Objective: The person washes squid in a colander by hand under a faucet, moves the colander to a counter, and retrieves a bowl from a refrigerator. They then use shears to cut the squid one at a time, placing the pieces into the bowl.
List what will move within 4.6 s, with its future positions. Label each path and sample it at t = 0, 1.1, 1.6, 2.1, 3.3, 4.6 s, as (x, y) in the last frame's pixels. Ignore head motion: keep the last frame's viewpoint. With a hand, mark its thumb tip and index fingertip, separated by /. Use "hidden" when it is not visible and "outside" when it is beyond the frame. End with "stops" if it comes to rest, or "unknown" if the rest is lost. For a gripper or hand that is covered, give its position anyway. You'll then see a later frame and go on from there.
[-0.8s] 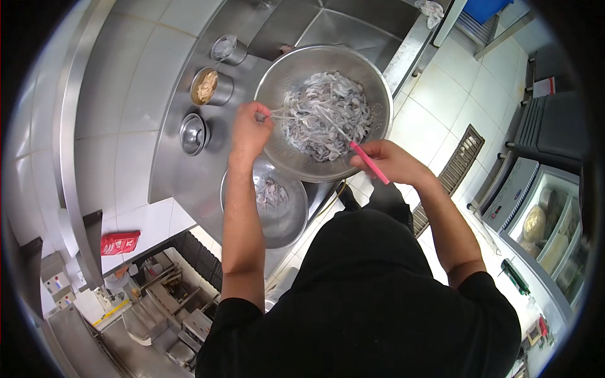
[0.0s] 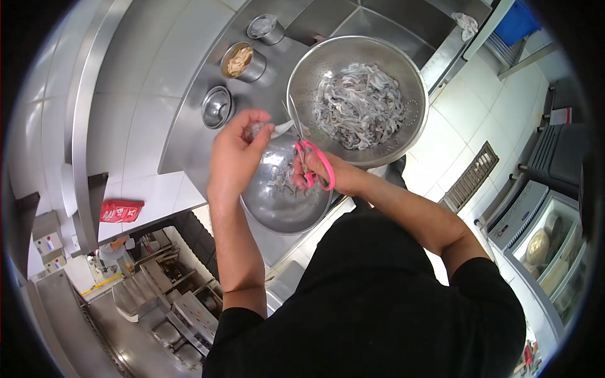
pink-handled kitchen shears: (302, 144) (278, 175) (302, 186) (304, 182) (302, 168) (321, 173)
piece of raw squid: (269, 129) (275, 179) (262, 163) (267, 153) (273, 169) (278, 167)
left hand: (268, 129)/(265, 121) (275, 185)/(276, 185) (270, 178)/(255, 160) (275, 171)/(260, 147) (274, 173)/(268, 166) (274, 161)/(275, 160)
right hand: (306, 153)/(301, 181) (281, 182)/(300, 199) (302, 197)/(323, 208) (307, 197)/(328, 206) (305, 187)/(315, 194) (317, 183)/(337, 199)

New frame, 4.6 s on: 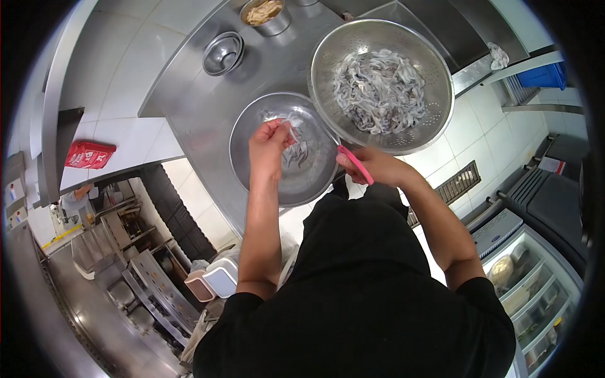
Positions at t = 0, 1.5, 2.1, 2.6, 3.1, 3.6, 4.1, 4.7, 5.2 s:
pink-handled kitchen shears: (340, 147) (315, 161) (309, 166) (309, 168) (422, 139) (455, 136) (461, 132) (456, 128) (449, 129)
piece of raw squid: (288, 130) (295, 158) (294, 166) (278, 157) hidden hidden hidden hidden hidden
left hand: (286, 123)/(286, 121) (291, 152)/(291, 150) (293, 164)/(294, 161) (282, 161)/(278, 155) (357, 109)/(358, 102) (356, 77)/(356, 75) (392, 65)/(390, 60) (363, 56)/(355, 59) (352, 75)/(355, 72)
right hand: (337, 158)/(348, 179) (319, 190)/(341, 174) (310, 193)/(338, 179) (311, 192)/(338, 180) (414, 161)/(418, 155) (447, 156)/(449, 155) (455, 150)/(455, 149) (450, 145)/(449, 144) (443, 147)/(444, 146)

